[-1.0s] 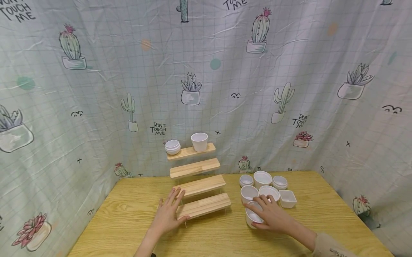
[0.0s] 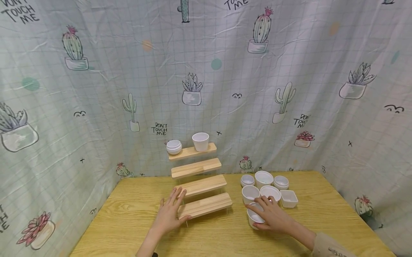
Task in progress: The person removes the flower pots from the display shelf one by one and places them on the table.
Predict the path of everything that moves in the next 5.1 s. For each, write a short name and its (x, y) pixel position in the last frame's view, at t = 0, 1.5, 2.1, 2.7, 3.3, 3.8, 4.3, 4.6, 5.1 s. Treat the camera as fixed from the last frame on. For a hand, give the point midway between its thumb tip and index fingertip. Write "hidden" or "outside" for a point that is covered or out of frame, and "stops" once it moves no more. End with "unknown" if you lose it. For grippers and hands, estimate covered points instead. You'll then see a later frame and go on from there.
right hand: (248, 216) (242, 208) (233, 195) (220, 178) (206, 154) (199, 141) (193, 140) stops

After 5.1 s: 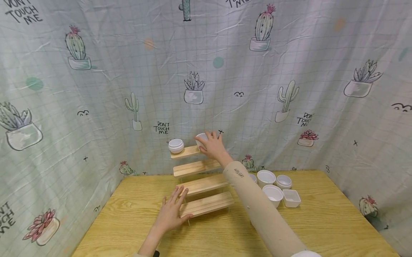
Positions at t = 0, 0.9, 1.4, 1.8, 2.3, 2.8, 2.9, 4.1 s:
white tapered flower pot: (203, 141) (207, 144) (210, 148) (211, 154) (215, 162) (222, 169) (223, 172) (250, 191)
right hand: (195, 142) (198, 146) (201, 151) (202, 157) (206, 167) (212, 176) (215, 178) (240, 198)

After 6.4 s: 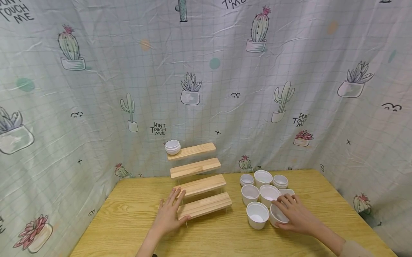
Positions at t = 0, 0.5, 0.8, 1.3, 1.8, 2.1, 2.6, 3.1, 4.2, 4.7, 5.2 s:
right hand: (271, 214) (270, 215) (271, 215) (271, 215) (263, 202) (253, 196) (239, 190) (221, 178) (186, 161) (177, 156) (169, 151)

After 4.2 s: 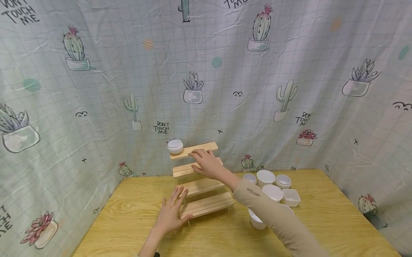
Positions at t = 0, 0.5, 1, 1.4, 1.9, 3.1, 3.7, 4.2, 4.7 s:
small white ribbed flower pot: (176, 146) (176, 146) (175, 147) (176, 146) (179, 148) (184, 150) (189, 154) (198, 162) (205, 169)
right hand: (188, 160) (179, 155) (172, 151) (171, 152) (172, 150) (178, 152) (182, 156) (190, 164) (197, 172)

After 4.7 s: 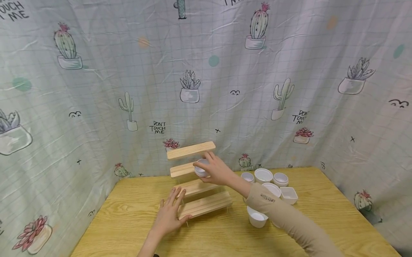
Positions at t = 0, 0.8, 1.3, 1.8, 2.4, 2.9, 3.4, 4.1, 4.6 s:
small white ribbed flower pot: (203, 168) (229, 186) (244, 194) (265, 203) (286, 206) (298, 206) (303, 207) (304, 207) (302, 210)
right hand: (195, 172) (220, 191) (236, 200) (257, 207) (278, 210) (290, 210) (296, 207) (296, 208) (296, 211)

